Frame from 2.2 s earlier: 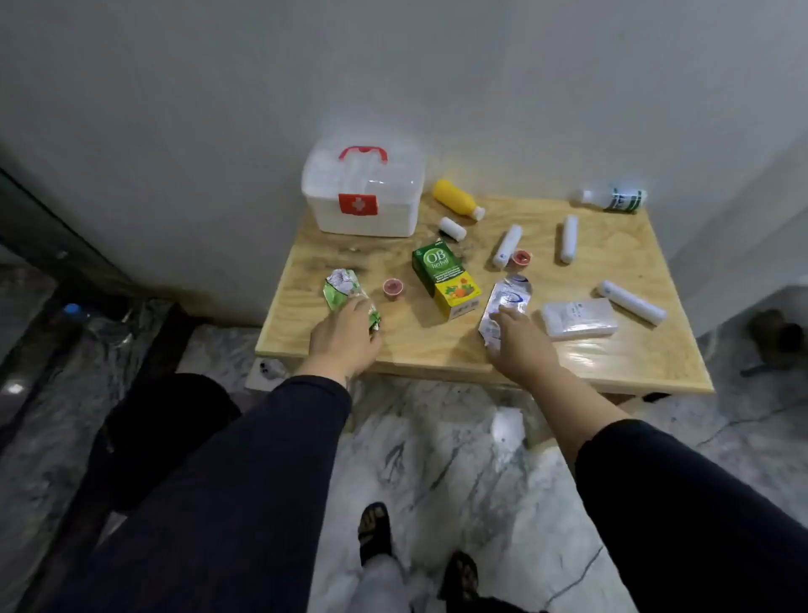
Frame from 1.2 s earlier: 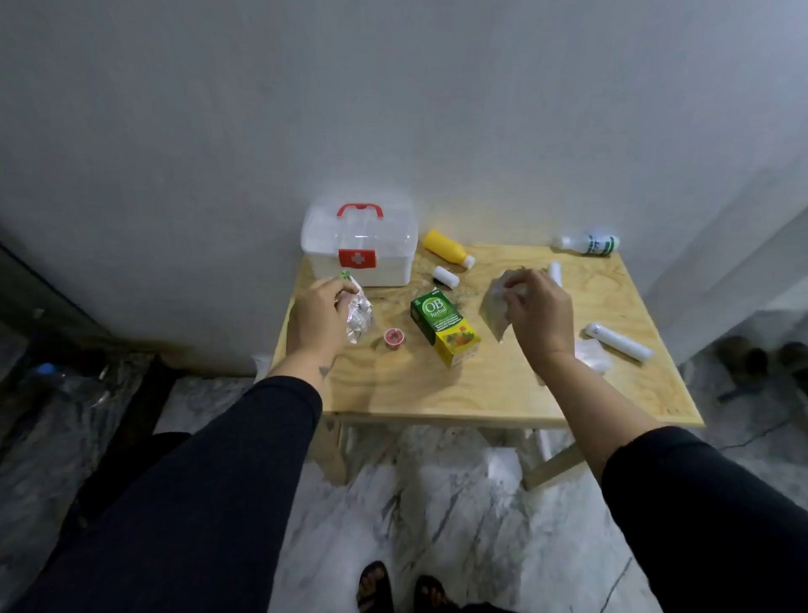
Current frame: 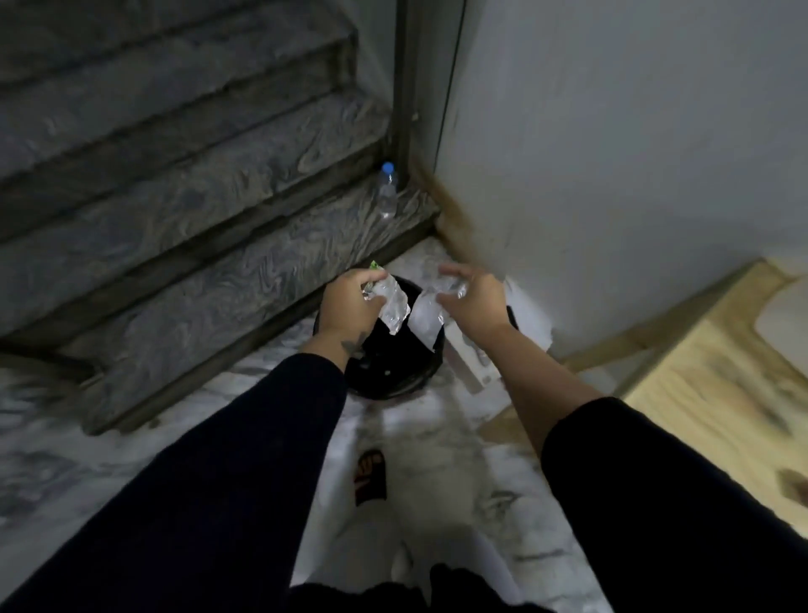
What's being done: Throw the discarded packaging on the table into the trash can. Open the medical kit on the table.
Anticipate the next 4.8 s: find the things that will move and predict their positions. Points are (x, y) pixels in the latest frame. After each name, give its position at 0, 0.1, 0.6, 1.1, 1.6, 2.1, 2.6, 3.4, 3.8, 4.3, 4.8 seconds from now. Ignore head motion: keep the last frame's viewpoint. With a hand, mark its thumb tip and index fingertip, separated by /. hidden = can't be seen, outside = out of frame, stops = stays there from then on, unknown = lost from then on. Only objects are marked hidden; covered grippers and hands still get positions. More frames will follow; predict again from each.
green and silver foil wrapper: (389, 301) (381, 307) (353, 324) hidden hidden hidden hidden hidden hidden hidden hidden
silver foil wrapper: (431, 315) (413, 313) (392, 339) (396, 344) hidden hidden hidden hidden hidden hidden hidden
left hand: (378, 301)/(384, 277) (371, 308)/(376, 288) (359, 331)/(364, 320) (411, 271)/(421, 256) (706, 274)/(736, 253) outside outside outside outside outside outside
right hand: (441, 300)/(440, 272) (427, 305)/(423, 282) (395, 330)/(395, 314) (449, 281)/(452, 262) (767, 331)/(787, 304) outside outside outside outside outside outside

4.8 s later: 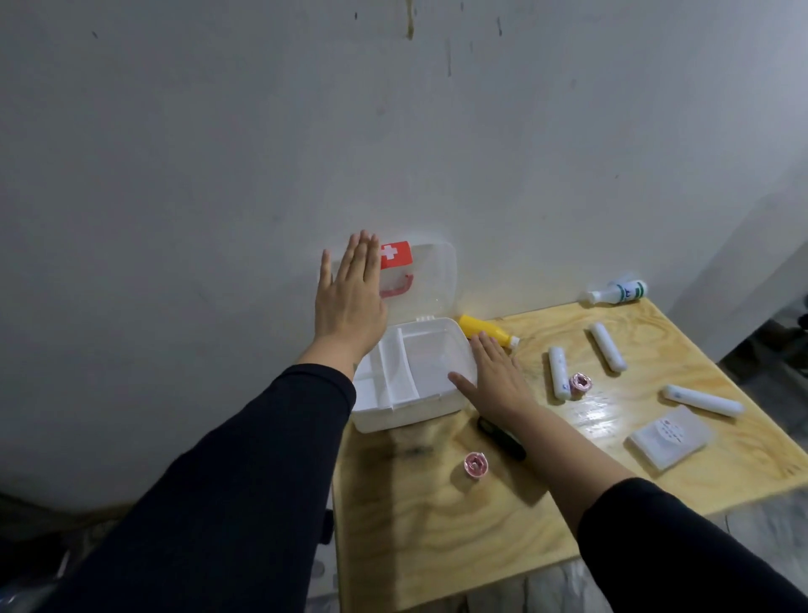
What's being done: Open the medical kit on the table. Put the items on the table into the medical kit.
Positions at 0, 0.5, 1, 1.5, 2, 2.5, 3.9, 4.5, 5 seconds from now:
green and yellow medicine box: (502, 440) (523, 433) (507, 369) (428, 351) (417, 368) (427, 377) stops
clear plastic pack: (670, 437) (670, 437) (670, 437) hidden hidden hidden (664, 417) (515, 336) (431, 347)
left hand: (374, 286)/(367, 230) (400, 383)/(378, 352) (401, 387)/(378, 359) (411, 385)/(377, 355) (418, 392)/(376, 357) (451, 361)/(435, 335) (632, 412)/(609, 394) (476, 378)/(440, 356) (425, 386)/(386, 350)
right hand: (451, 369)/(477, 330) (535, 469)/(555, 423) (527, 398)/(544, 350) (444, 347)/(440, 335) (422, 375)/(412, 356) (499, 358)/(485, 333) (697, 431)/(668, 388) (535, 348)/(521, 306) (447, 349)/(444, 329)

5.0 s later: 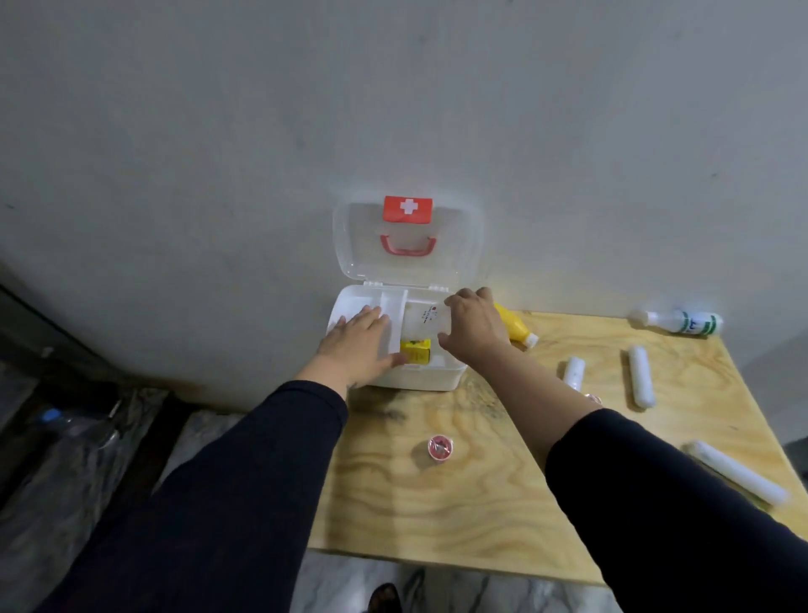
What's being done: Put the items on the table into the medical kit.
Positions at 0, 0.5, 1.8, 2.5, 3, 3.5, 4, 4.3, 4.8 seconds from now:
clear plastic pack: (429, 317) (414, 324) stops
yellow bottle: (514, 326) (514, 326) (506, 316) (468, 286) (444, 330) (447, 324) stops
white bottle with green label: (683, 322) (683, 322) (683, 322) (683, 322) (683, 322) (683, 322) (683, 322) (677, 317) (660, 322)
left hand: (409, 354)/(386, 308) (407, 355)/(384, 317) (419, 353)/(389, 301) (415, 352)/(388, 304) (419, 353)/(388, 304) (490, 298)/(494, 267) (640, 321)/(628, 293) (642, 328)/(628, 298) (643, 331)/(626, 301)
right hand: (445, 325)/(451, 303) (418, 333)/(419, 311) (535, 329)/(531, 323) (485, 249)/(483, 243) (444, 303)/(447, 293) (519, 313)/(523, 297) (694, 338)/(693, 321) (702, 324)/(683, 306) (692, 330)/(659, 312)

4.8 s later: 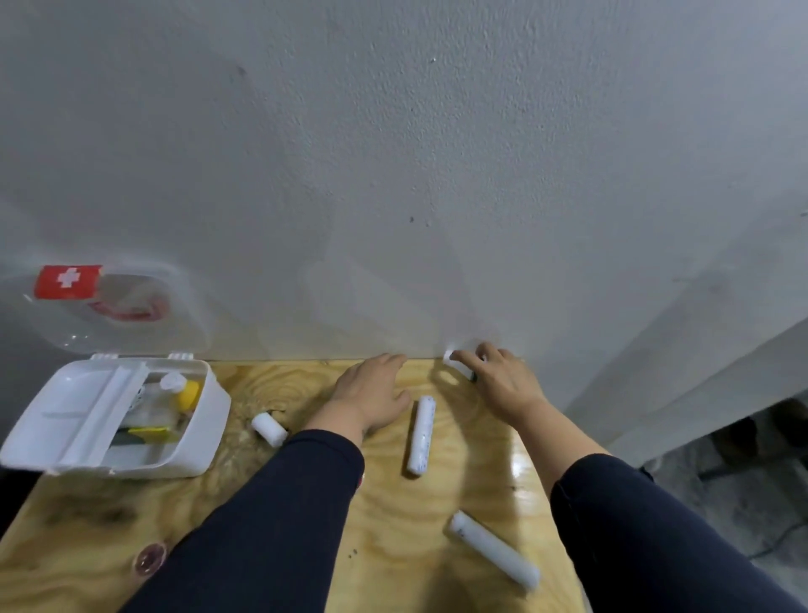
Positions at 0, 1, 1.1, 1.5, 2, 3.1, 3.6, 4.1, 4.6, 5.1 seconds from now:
white bottle with green label: (461, 363) (151, 356) (118, 370) (113, 415) (130, 431) (141, 438) stops
long white bandage roll: (494, 550) (494, 550) (494, 550) (494, 550) (494, 550) hidden (454, 470) (439, 415) (286, 380) (71, 394)
long white bandage roll: (422, 435) (422, 435) (422, 435) (422, 435) (422, 435) (422, 435) (422, 435) (418, 419) (272, 382) (61, 395)
left hand: (411, 386)/(407, 347) (104, 407)/(116, 345) (95, 434)/(98, 367) (91, 461)/(88, 399) (96, 463)/(90, 400) (291, 465)/(318, 419) (349, 462)/(364, 415) (325, 450)/(341, 409) (211, 409)/(220, 353) (56, 455)/(52, 397)
right hand: (484, 373)/(457, 352) (144, 365)/(138, 320) (114, 379)/(106, 336) (108, 425)/(116, 383) (143, 442)/(129, 402) (447, 529)/(438, 485) (462, 482)/(453, 477) (427, 428)/(433, 423) (265, 387)/(294, 326) (58, 397)/(58, 340)

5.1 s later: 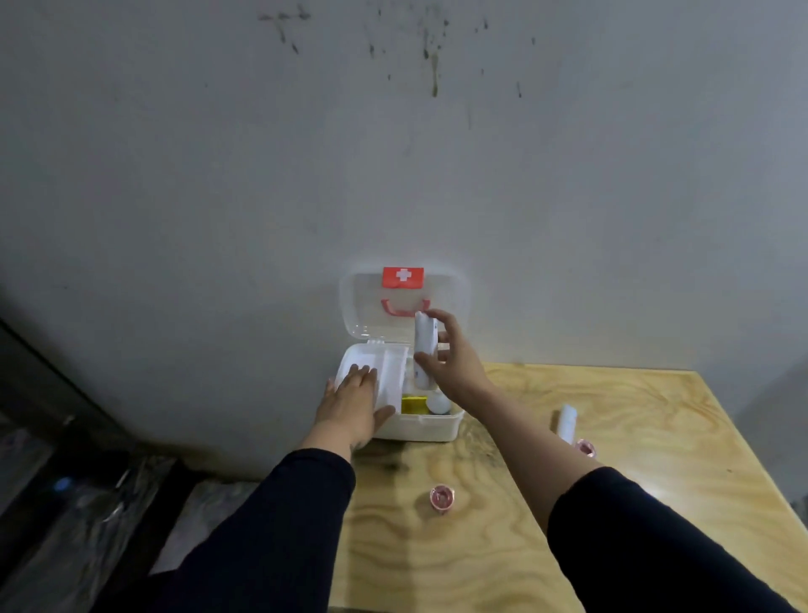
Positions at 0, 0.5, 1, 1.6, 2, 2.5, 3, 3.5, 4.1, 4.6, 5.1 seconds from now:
long white bandage roll: (432, 348) (397, 369) (399, 396) hidden hidden hidden hidden hidden hidden hidden hidden
long white bandage roll: (423, 349) (405, 369) (406, 396) hidden hidden hidden hidden hidden hidden hidden hidden
long white bandage roll: (567, 423) (567, 423) (567, 423) (567, 423) (563, 435) (496, 410) (516, 364) (457, 334) (419, 362) (389, 384) (389, 387)
short white bandage roll: (499, 410) (499, 410) (499, 410) (499, 410) (499, 410) (495, 405) (514, 361) (451, 333) (354, 393) (358, 397) (358, 397)
left hand: (391, 400)/(371, 362) (373, 407)/(361, 377) (378, 408)/(365, 381) (470, 370)/(468, 348) (504, 384)/(504, 364) (487, 376)/(487, 353) (493, 371)/(492, 347) (416, 366)/(408, 339) (354, 405)/(343, 366) (353, 401)/(343, 367) (443, 395)/(451, 382)
right hand: (416, 351)/(423, 311) (407, 381)/(407, 350) (414, 402)/(411, 382) (533, 394)/(526, 377) (572, 418)/(559, 408) (495, 400)/(502, 399) (512, 357)/(521, 359) (451, 329)/(465, 334) (354, 393)/(364, 381) (394, 372)/(389, 352) (487, 394)/(486, 379)

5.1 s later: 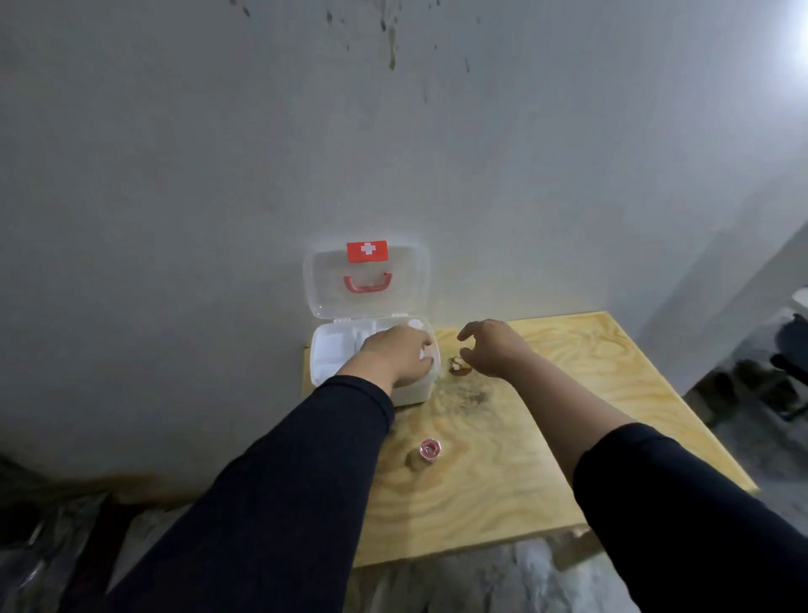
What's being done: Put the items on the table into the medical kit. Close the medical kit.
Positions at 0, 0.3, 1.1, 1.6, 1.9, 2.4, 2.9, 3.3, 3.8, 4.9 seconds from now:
white first aid kit with clear lid: (371, 339) (371, 339) (371, 339) (371, 339) (371, 339) (371, 339) (371, 339) (371, 339) (371, 339) (380, 359)
small red tape roll: hidden hidden (519, 408) (464, 383) (428, 366) (361, 334) (326, 332) (326, 336) (326, 336) hidden
small red tape roll: (429, 449) hidden hidden (429, 452) (421, 452) (365, 324) (331, 327) (341, 335) (342, 345) hidden
left hand: (429, 352)/(430, 342) (496, 383)/(485, 374) (499, 434)/(484, 421) (422, 470)/(404, 451) (399, 468)/(382, 451) (346, 383)/(315, 351) (359, 382)/(324, 336) (363, 379)/(331, 337) (361, 376)/(331, 338) (365, 363)/(322, 326)
right hand: (464, 347)/(459, 335) (537, 378)/(527, 366) (531, 405)/(510, 406) (434, 447)/(417, 449) (426, 448)/(411, 451) (361, 333)/(348, 319) (327, 336)/(320, 324) (340, 336)/(336, 328) (343, 328)/(339, 309) (412, 373)/(393, 340)

